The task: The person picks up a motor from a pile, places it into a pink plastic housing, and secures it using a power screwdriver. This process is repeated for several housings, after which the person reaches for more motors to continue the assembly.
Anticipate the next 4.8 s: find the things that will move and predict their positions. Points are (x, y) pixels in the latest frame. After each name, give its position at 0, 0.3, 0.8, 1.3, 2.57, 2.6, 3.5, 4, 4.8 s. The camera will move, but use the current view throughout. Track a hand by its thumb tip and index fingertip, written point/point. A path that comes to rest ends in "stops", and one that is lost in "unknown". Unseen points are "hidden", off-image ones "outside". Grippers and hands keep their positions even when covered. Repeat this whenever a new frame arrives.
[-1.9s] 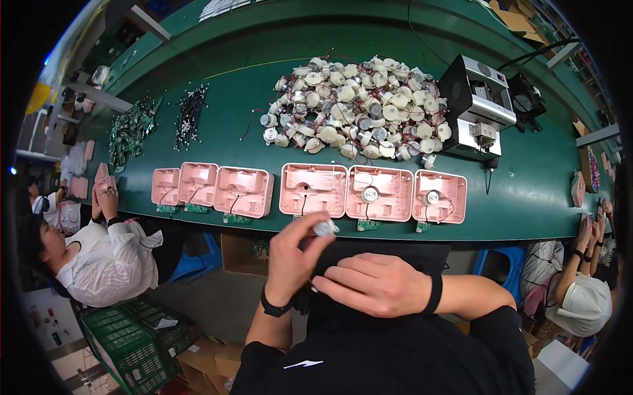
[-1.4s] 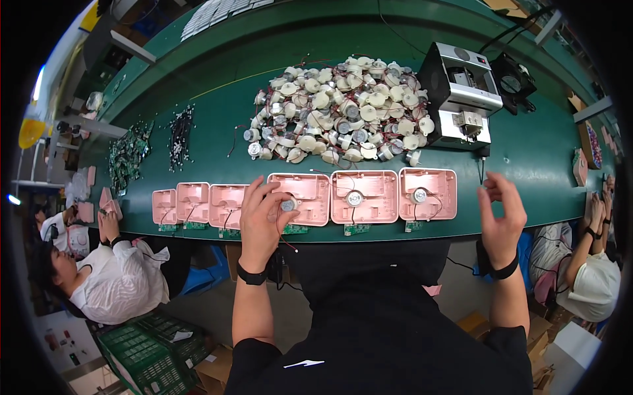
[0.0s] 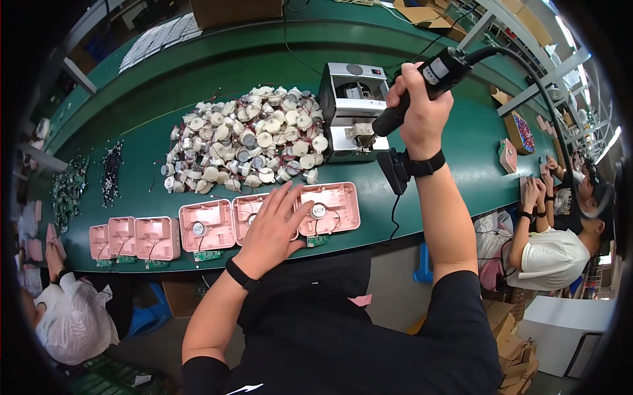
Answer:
black power screwdriver: (420, 91) (416, 118) (383, 182) (373, 190) (352, 192) (351, 192) (430, 149) (419, 110) (291, 195)
left hand: (300, 239)/(312, 203) (301, 237)/(315, 206) (305, 234)/(318, 209) (307, 235)/(320, 209) (311, 233)/(313, 187) (311, 233)/(313, 188) (311, 240)/(310, 199) (248, 257)/(245, 224) (249, 245)/(257, 223)
right hand: (407, 68)/(409, 71) (406, 92)/(406, 94) (358, 173)/(370, 157) (342, 184)/(357, 166) (313, 194)/(329, 168) (312, 195)/(328, 169) (419, 127)/(422, 114) (407, 87)/(406, 87) (249, 207)/(261, 178)

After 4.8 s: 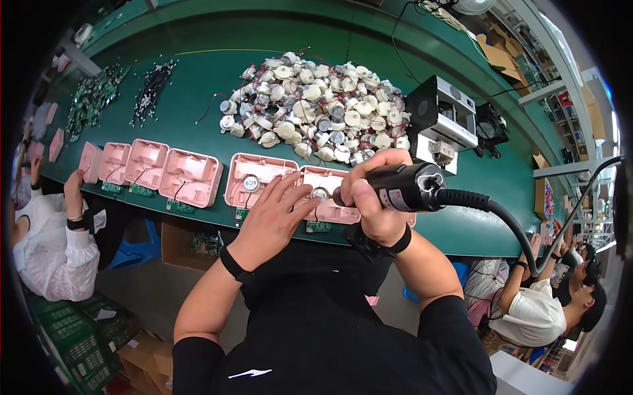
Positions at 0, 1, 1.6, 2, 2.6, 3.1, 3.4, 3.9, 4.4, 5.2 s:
black power screwdriver: (394, 189) (517, 172) (489, 196) (419, 194) (413, 190) (515, 160) (497, 166) (378, 172) (352, 159) (507, 151)
pink plastic housing: (259, 181) (259, 181) (259, 181) (259, 181) (259, 181) (259, 181) (301, 188) (307, 187) (304, 185) (308, 191)
small motor with wires: (250, 183) (250, 183) (250, 183) (250, 183) (250, 183) (250, 183) (250, 183) (295, 188) (294, 185) (303, 192)
left hand: (298, 218)/(317, 199) (312, 218)/(330, 199) (338, 226)/(358, 200) (342, 226)/(358, 174) (342, 225)/(356, 174) (258, 186)/(246, 150) (279, 195)/(266, 156) (297, 191)/(280, 155) (299, 188)/(284, 153) (293, 197)/(275, 163)
right hand: (347, 185)/(370, 161) (512, 149)/(515, 146) (480, 182)/(483, 168) (379, 187)/(401, 167) (380, 184)/(400, 164) (516, 140)/(515, 136) (494, 142)/(492, 140) (338, 166)/(355, 145) (310, 160)/(326, 140) (505, 132)/(504, 131)

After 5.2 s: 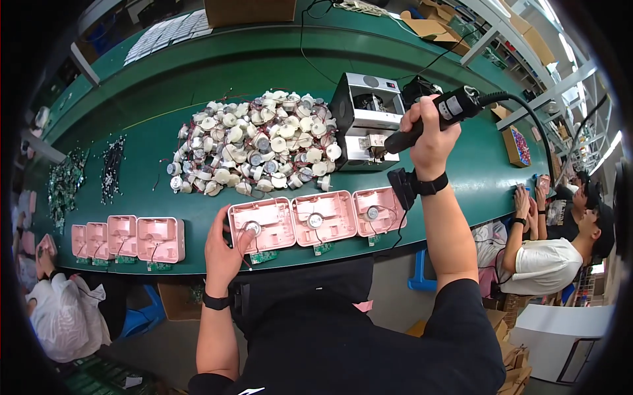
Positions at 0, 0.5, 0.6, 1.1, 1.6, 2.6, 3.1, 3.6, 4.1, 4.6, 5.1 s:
black power screwdriver: (435, 118) (331, 190) (282, 201) (250, 206) (252, 201) (212, 225) (394, 227) (434, 193) (426, 167) (410, 146) (413, 159)
pink plastic housing: (379, 210) (379, 210) (379, 210) (379, 210) (379, 210) (391, 208) (464, 185) (482, 172) (508, 188) stops
pink plastic housing: (323, 217) (323, 217) (323, 217) (323, 217) (323, 217) (329, 218) (426, 191) (459, 174) (503, 168) stops
pink plastic housing: (262, 224) (264, 225) (263, 225) (259, 224) (256, 228) (273, 228) (404, 198) (428, 174) (500, 150) stops
small motor with wires: (252, 228) (254, 229) (254, 229) hidden hidden (252, 230) (352, 201) (428, 178) hidden hidden hidden
left hand: (251, 234)/(227, 208) (264, 235)/(233, 204) (264, 234)/(233, 203) (266, 232)/(235, 203) (262, 235)/(235, 206) (237, 259)/(230, 258) (371, 255)/(367, 230) (412, 220)/(404, 202) (393, 237)/(381, 213) (136, 249)/(123, 246) (119, 242)/(113, 238)
right hand: (426, 100)/(426, 100) (305, 187)/(313, 162) (255, 207)/(265, 179) (227, 213)/(235, 192) (226, 205)/(233, 182) (352, 220)/(366, 215) (440, 193)/(442, 191) (473, 181)/(475, 175) (420, 166)/(415, 162) (406, 155)/(408, 146) (405, 163)/(419, 143)

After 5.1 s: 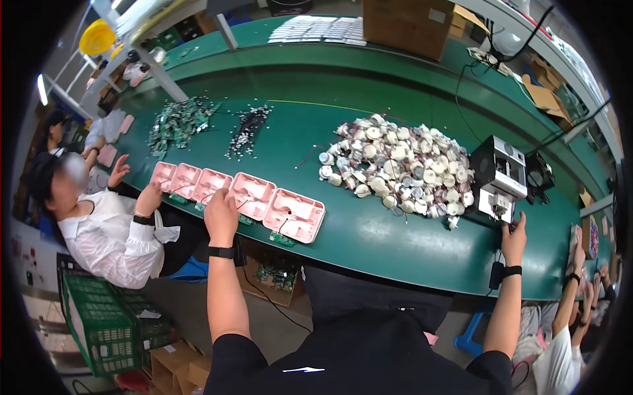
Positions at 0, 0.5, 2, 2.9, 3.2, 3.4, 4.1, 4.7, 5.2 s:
pink plastic housing: (295, 215) (295, 215) (447, 254) (453, 250) stops
pink plastic housing: (252, 196) (320, 218) (405, 238) (423, 243) stops
pink plastic housing: (212, 187) (268, 205) (348, 224) (354, 229) stops
pink plastic housing: (185, 181) (185, 181) (287, 208) (300, 212) stops
small motor with wires: hidden hidden hidden (390, 139) (404, 132) (437, 126) (469, 127) (465, 127) (456, 151)
left hand: (234, 197)/(227, 191) (291, 220)/(284, 209) (311, 232)/(307, 219) (383, 285)/(383, 272) (360, 276)/(358, 265) (377, 263)/(377, 255) (409, 167)/(428, 177) (407, 147)/(420, 146) (416, 145)/(435, 149)
right hand: (507, 225)/(522, 211) (419, 258)/(434, 239) (465, 251)/(470, 234) (398, 159)/(390, 147) (405, 152)/(400, 137) (428, 140)/(431, 123) (457, 137)/(451, 128) (452, 133)/(452, 124) (445, 160)/(447, 149)

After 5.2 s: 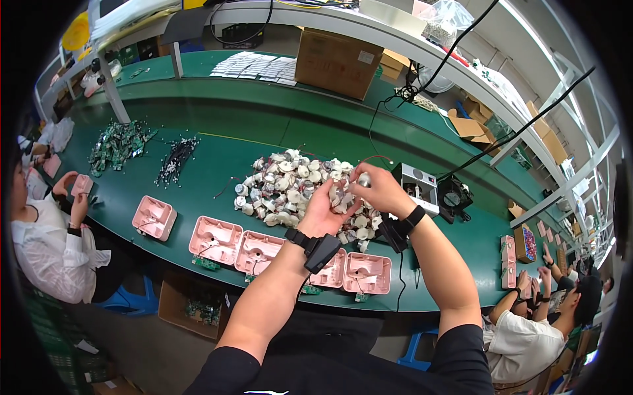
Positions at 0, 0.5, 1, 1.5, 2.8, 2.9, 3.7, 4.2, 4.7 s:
small motor with wires: (364, 180) (362, 182) (386, 156) (372, 195) (386, 282) (384, 283) (368, 294) (371, 293) (360, 275)
small motor with wires: hidden hidden hidden hidden (369, 305) (368, 305) (358, 316) (349, 324) (325, 318)
small motor with wires: hidden hidden hidden hidden hidden hidden hidden (343, 317) (310, 309)
small motor with wires: (341, 202) (339, 199) (334, 208) (315, 190) (349, 304) (348, 305) (339, 317) (328, 326) (299, 324)
left hand: (325, 176)/(344, 180) (307, 171)/(343, 176) (315, 186)/(331, 191) (321, 165)/(328, 182) (367, 279)/(378, 289) (368, 283)/(378, 291) (357, 292)/(368, 307) (346, 302)/(356, 316) (316, 314)/(325, 303)
right hand: (352, 188)/(355, 179) (343, 192)/(344, 189) (359, 155)/(363, 163) (354, 203)/(357, 183) (397, 261)/(371, 276) (397, 262)/(369, 278) (372, 298)/(373, 283) (371, 302)/(376, 288) (367, 287)/(363, 275)

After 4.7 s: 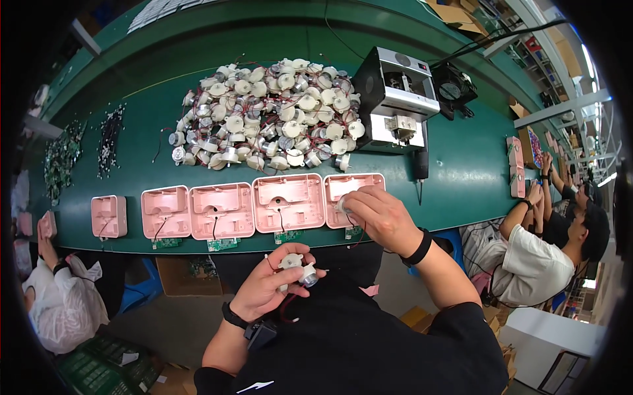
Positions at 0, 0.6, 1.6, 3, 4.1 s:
small motor with wires: (309, 277) (307, 266) (283, 272) (270, 209) hidden
small motor with wires: (292, 263) (290, 253) (271, 265) (259, 265) (216, 216)
small motor with wires: (283, 284) (286, 276) (271, 286) (253, 286) (222, 284)
left hand: (300, 268)/(309, 249) (297, 253)/(307, 241) (281, 261)/(290, 254) (249, 258)/(270, 254) (223, 288)/(223, 268)
right hand: (357, 217)/(350, 204) (367, 221)/(355, 203) (297, 284)/(290, 270) (268, 277)/(253, 257) (217, 222)/(225, 207)

